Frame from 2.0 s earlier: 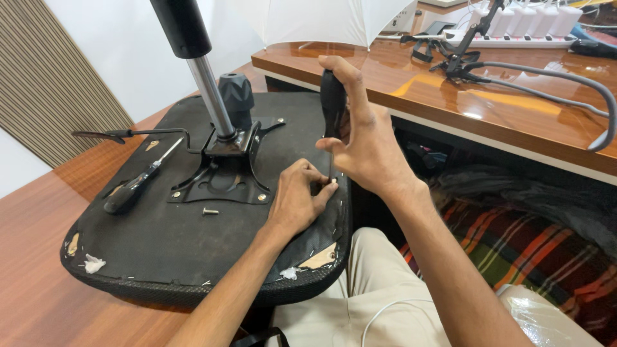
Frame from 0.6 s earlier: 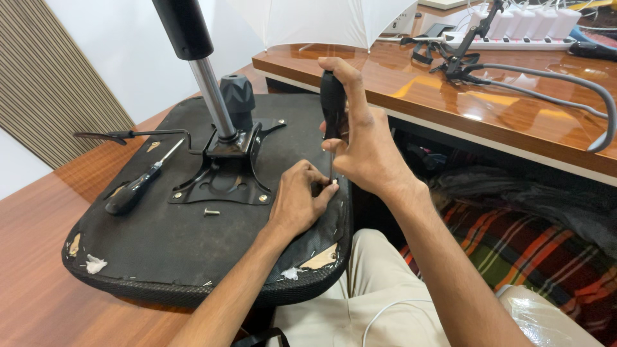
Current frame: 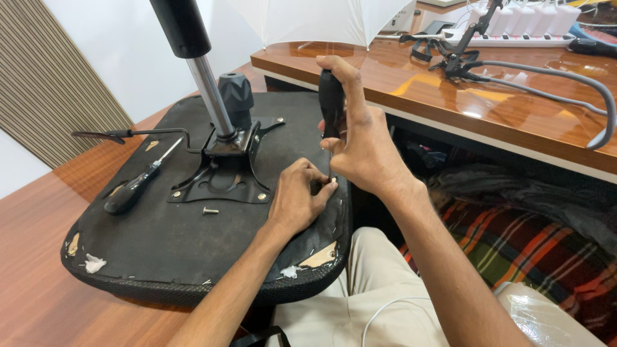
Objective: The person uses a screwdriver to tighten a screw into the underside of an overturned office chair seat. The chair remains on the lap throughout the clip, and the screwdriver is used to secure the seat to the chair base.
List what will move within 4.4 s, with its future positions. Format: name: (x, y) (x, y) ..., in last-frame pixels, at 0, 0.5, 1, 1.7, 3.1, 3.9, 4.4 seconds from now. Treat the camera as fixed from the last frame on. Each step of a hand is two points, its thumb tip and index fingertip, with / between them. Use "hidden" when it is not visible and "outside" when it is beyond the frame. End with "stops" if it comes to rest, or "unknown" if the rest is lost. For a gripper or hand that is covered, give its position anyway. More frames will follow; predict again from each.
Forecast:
right hand: (328, 141)/(326, 58) (322, 143)/(327, 59) (327, 139)/(318, 57) (314, 142)/(334, 56) (325, 144)/(333, 54) stops

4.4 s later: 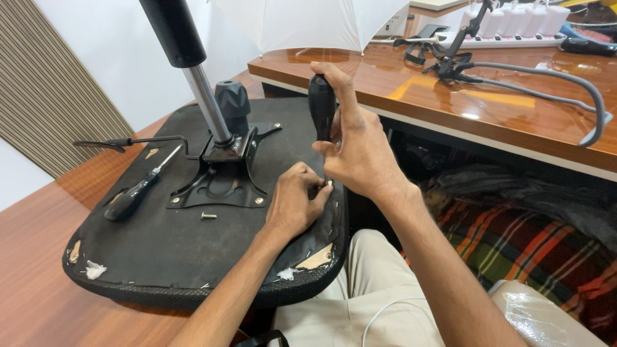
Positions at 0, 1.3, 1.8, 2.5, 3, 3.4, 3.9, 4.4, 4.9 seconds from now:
black-handled screwdriver: (323, 117) (308, 125) (309, 120) (322, 118) (317, 122) (316, 121) (320, 116) (324, 113) (326, 117)
right hand: (317, 148)/(323, 62) (299, 154)/(302, 74) (303, 149)/(302, 69) (310, 143)/(320, 62) (309, 144)/(311, 62) (298, 149)/(308, 66) (324, 143)/(312, 63) (316, 142)/(324, 61) (329, 145)/(324, 67)

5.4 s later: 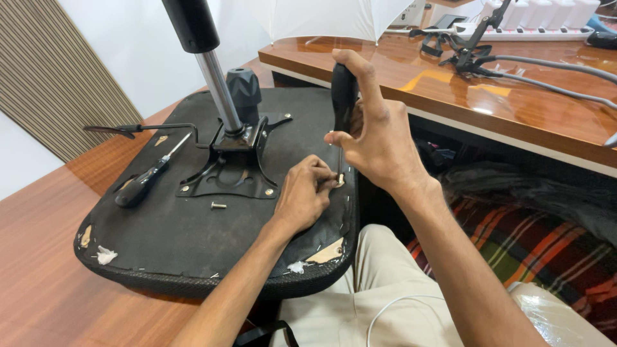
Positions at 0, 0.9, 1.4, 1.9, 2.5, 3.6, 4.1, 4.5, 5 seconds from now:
black-handled screwdriver: (342, 108) (342, 113) (333, 114) (342, 114) (336, 114) (319, 126) (338, 116) (334, 121) (339, 120)
left hand: (332, 183)/(337, 177) (339, 183)/(337, 178) (335, 183)/(333, 184) (339, 182)/(336, 180) (337, 184)/(333, 185) (330, 188)/(326, 185) (340, 183)/(336, 180) stops
right hand: (327, 139)/(346, 52) (325, 134)/(345, 53) (325, 139)/(339, 57) (337, 138)/(350, 57) (336, 139)/(339, 60) (325, 156)/(305, 76) (337, 149)/(324, 62) (338, 145)/(325, 67) (341, 137)/(338, 55)

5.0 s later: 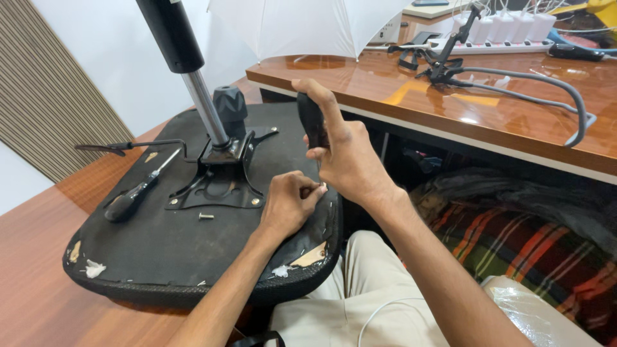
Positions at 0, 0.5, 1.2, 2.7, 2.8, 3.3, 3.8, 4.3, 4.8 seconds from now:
black-handled screwdriver: (313, 130) (318, 124) (317, 125) (347, 113) (333, 116) (318, 121) (314, 123) (308, 127) (304, 128)
right hand: (317, 146)/(306, 72) (312, 148)/(316, 74) (317, 152)/(315, 78) (336, 140)/(358, 60) (318, 145)/(334, 64) (311, 150)/(316, 70) (311, 152)/(310, 73) (314, 151)/(299, 79) (308, 154)/(295, 77)

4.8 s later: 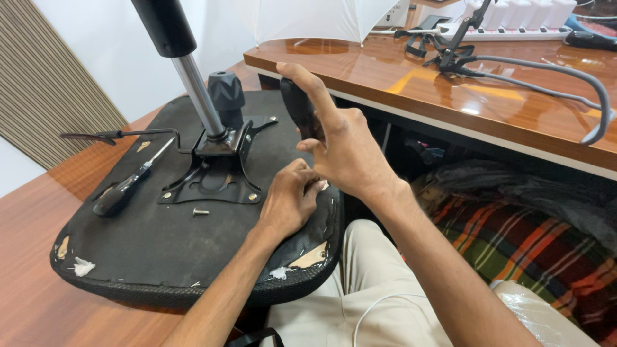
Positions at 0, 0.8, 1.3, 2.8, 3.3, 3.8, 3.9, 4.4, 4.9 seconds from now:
black-handled screwdriver: (304, 119) (310, 119) (311, 123) (301, 119) (311, 109) (313, 110) (310, 112) (309, 115) (309, 118)
left hand: (322, 185)/(322, 180) (322, 184)/(312, 184) stops
right hand: (308, 147)/(294, 61) (310, 151)/(299, 69) (307, 150)/(302, 73) (313, 146)/(293, 68) (316, 142)/(305, 59) (315, 141)/(315, 54) (316, 145)/(316, 62) (311, 149)/(311, 68) (309, 157)/(309, 70)

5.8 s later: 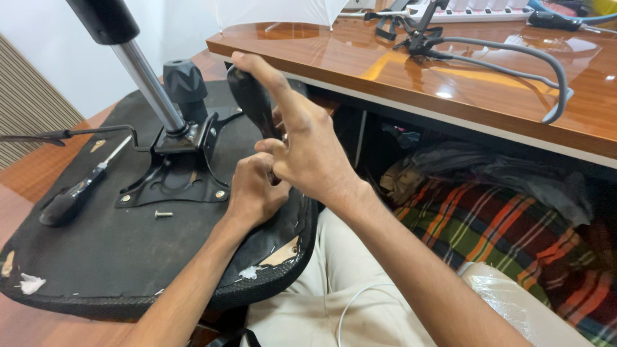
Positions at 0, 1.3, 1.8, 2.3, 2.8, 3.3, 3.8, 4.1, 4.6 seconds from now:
black-handled screwdriver: (258, 109) (276, 103) (269, 106) (270, 106) (267, 103) (265, 103) (274, 99) (264, 104) (269, 101)
left hand: (286, 178)/(278, 183) (287, 176)/(281, 177) (286, 177)/(277, 180) (283, 178)/(288, 172) (282, 172)/(281, 170) (283, 176)/(283, 175) (291, 173)/(289, 173) (292, 174)/(280, 174) (292, 174)/(282, 170)
right hand: (258, 150)/(249, 55) (281, 134)/(272, 50) (276, 135)/(259, 53) (259, 130)/(265, 42) (269, 136)/(263, 41) (258, 134)/(253, 44) (259, 132)/(265, 33) (269, 137)/(253, 41) (270, 136)/(259, 37)

